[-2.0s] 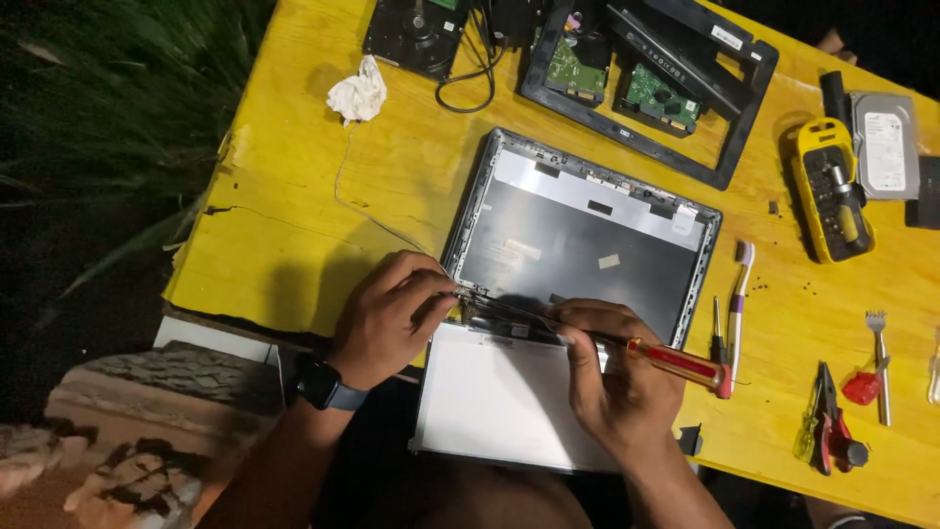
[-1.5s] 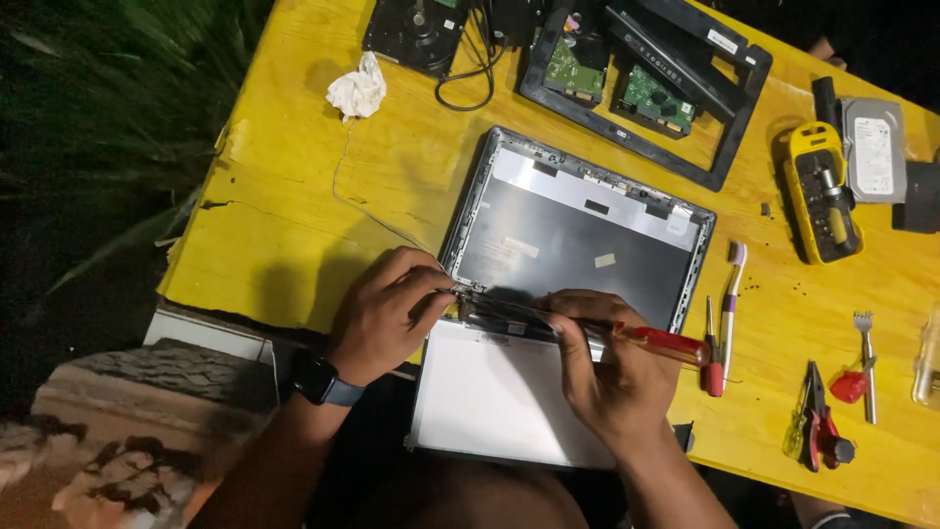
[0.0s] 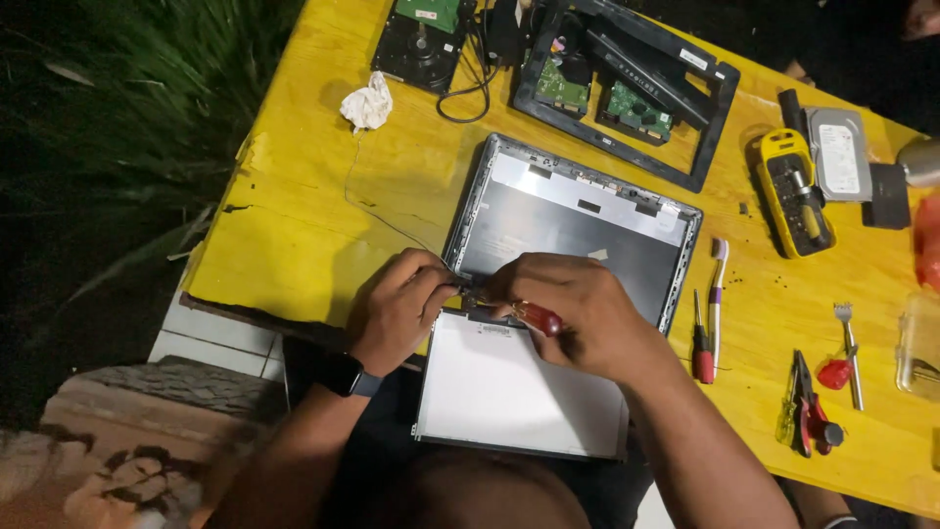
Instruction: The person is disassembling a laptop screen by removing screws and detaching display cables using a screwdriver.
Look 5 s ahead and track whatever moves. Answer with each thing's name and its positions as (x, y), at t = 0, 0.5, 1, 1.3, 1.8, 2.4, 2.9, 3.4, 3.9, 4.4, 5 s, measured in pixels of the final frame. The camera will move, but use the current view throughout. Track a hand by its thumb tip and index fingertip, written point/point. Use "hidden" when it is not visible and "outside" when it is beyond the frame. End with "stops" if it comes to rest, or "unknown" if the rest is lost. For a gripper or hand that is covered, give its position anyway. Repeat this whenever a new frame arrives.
long screwdriver with translucent red handle: (517, 309) (512, 304) (548, 297) hidden hidden hidden hidden hidden hidden hidden hidden
left hand: (456, 284)/(447, 283) (472, 295)/(480, 290) (472, 289)/(485, 278) (458, 285)/(477, 286) (462, 283)/(462, 288) (459, 286)/(464, 273) (464, 280)/(470, 272) (471, 276)/(473, 272) (468, 274)/(477, 275) (458, 269)/(477, 274) (472, 271)/(464, 283)
right hand: (508, 313)/(513, 324) (500, 303)/(512, 314) (511, 346)/(536, 242) (511, 304)/(534, 295) (550, 312)/(514, 301) (533, 301)/(547, 297) (544, 286)/(553, 284) (547, 293)/(553, 298) (506, 294)/(553, 283) (546, 310)/(512, 309) (562, 282)/(547, 281)

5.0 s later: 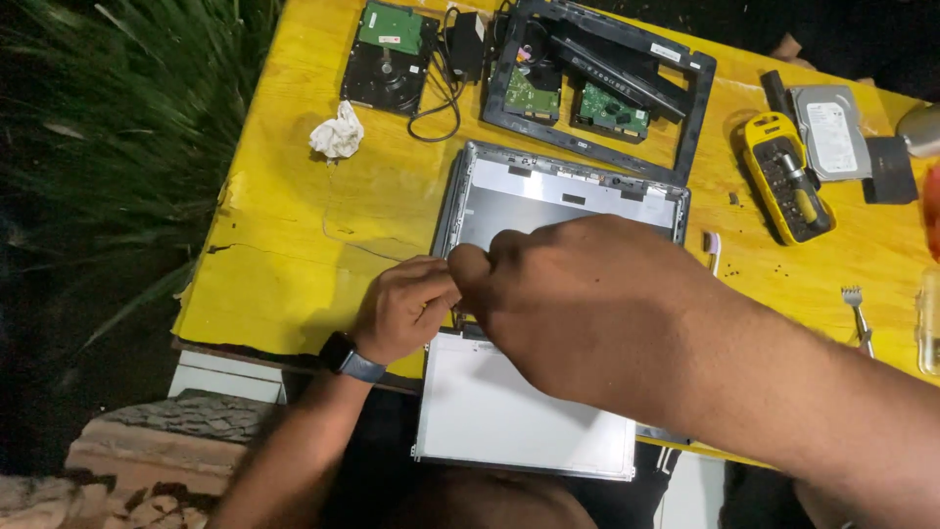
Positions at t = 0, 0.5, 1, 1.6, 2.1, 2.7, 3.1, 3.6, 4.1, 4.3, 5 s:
long screwdriver with translucent red handle: hidden hidden hidden (547, 266) (803, 377) (751, 392) (756, 385) (772, 397) (780, 367) stops
short red and black screwdriver: (705, 335) (705, 335) (705, 335) (705, 335) (705, 335) (705, 335) (705, 335) (705, 335) (699, 337) (716, 349) (720, 349)
left hand: (454, 287)/(448, 300) (446, 288)/(463, 286) (458, 296)/(469, 281) (449, 282)/(470, 262) (463, 294)/(473, 274) (445, 273)/(457, 262) (445, 271)/(456, 262) (444, 270)/(455, 260) (453, 275)/(464, 266) (453, 273)/(463, 262) (468, 276)/(474, 247)
right hand: (530, 297)/(515, 296) (502, 315)/(491, 323) (495, 333)/(492, 335) (636, 278)/(603, 277) (825, 444)/(838, 430) (753, 436)/(760, 427) (752, 431)/(758, 416) (769, 441)/(775, 427) (692, 366)/(715, 360) (708, 376)/(729, 376) (737, 371)/(741, 353)

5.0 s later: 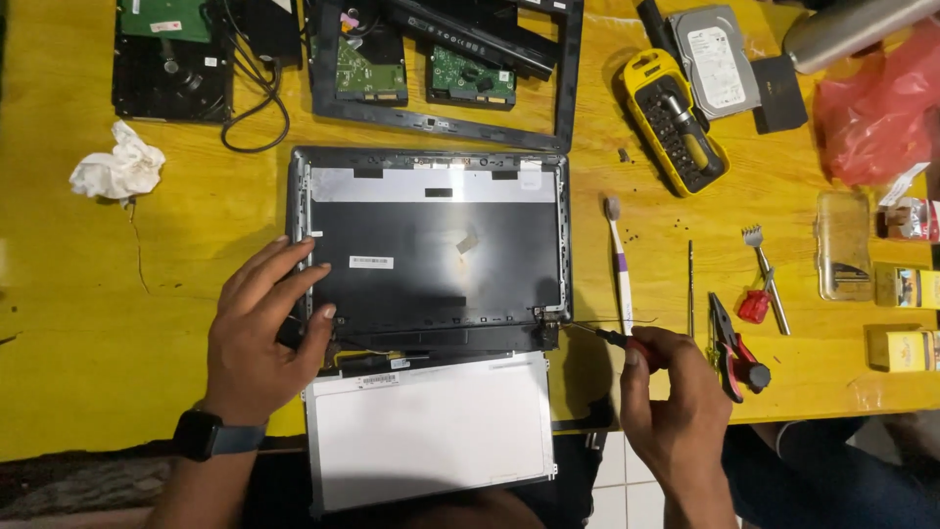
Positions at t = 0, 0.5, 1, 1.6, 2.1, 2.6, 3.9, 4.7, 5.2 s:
short red and black screwdriver: (614, 338) (613, 338) (612, 336) (600, 332) (590, 330) (588, 332) (601, 366) stops
small screwdriver with translucent yellow handle: (714, 353) (714, 353) hidden hidden hidden hidden (706, 364) (697, 382) (656, 383)
left hand: (326, 307)/(327, 272) (322, 304)/(328, 270) (323, 304)/(327, 268) (322, 302)/(326, 270) (319, 303)/(324, 269) (316, 301)/(325, 271) (305, 301)/(307, 270) (299, 291)/(304, 267) (300, 290)/(313, 269)
right hand: (636, 355)/(639, 333) (636, 355)/(640, 335) (631, 355)/(634, 335) (605, 346)/(640, 352) (600, 360)/(605, 330) (604, 362)/(599, 334) (699, 381)/(709, 373) (710, 398)/(719, 389) (667, 404)/(670, 378)

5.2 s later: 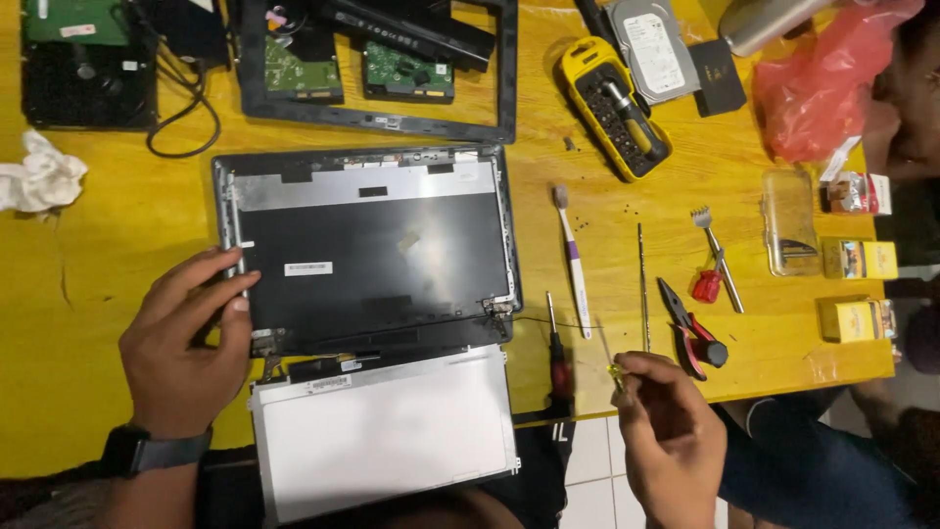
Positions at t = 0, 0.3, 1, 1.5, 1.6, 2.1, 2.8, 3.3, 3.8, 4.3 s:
small screwdriver with translucent yellow handle: (615, 370) (580, 368) (550, 320) (546, 315) (547, 315) (548, 313) (530, 317) (540, 300) (535, 303) hidden
right hand: (620, 390)/(623, 363) (607, 341)/(595, 335) (562, 327)/(556, 318) (554, 321)/(554, 307) (552, 320)/(556, 307) (553, 320)/(559, 303) (561, 349)/(535, 321) (537, 312)/(565, 318) (518, 314)/(553, 312) (529, 308)/(555, 309)

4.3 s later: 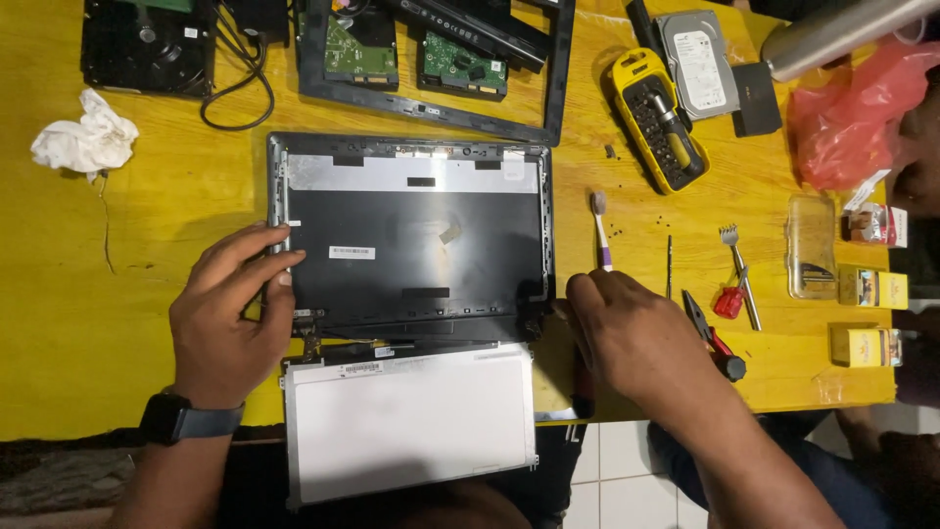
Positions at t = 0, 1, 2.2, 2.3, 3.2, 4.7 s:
right hand: (564, 312)/(589, 315) (567, 331)/(553, 325) (598, 340)/(610, 331) (591, 332)/(598, 325) (585, 333)/(591, 324) (599, 340)/(559, 330)

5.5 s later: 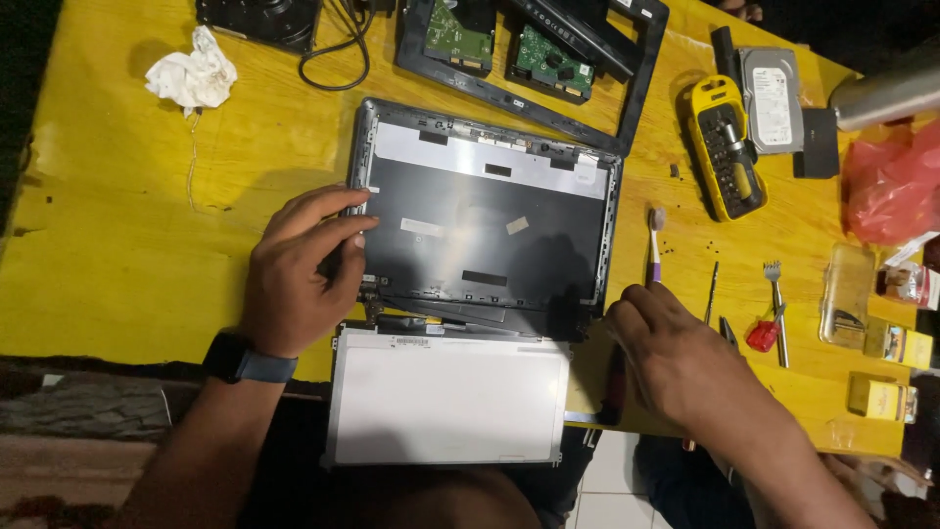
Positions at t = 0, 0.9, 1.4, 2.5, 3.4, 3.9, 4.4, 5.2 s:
small screwdriver with translucent yellow handle: hidden (668, 363) (660, 361) (654, 358) (508, 328) (387, 302) (378, 303) (366, 305)
left hand: (350, 233)/(375, 223) (521, 348)/(537, 308) (584, 337)/(586, 316) (351, 327)/(336, 304) (344, 288)/(345, 276) (319, 279)/(325, 280) (291, 272)/(309, 278) (263, 279)/(272, 295)
right hand: (628, 347)/(622, 336) (690, 368)/(686, 367) (680, 366)/(676, 365) (658, 362)/(669, 356) (613, 384)/(618, 372) (392, 304)/(388, 298) (386, 301)/(379, 298) (366, 317)/(373, 308)

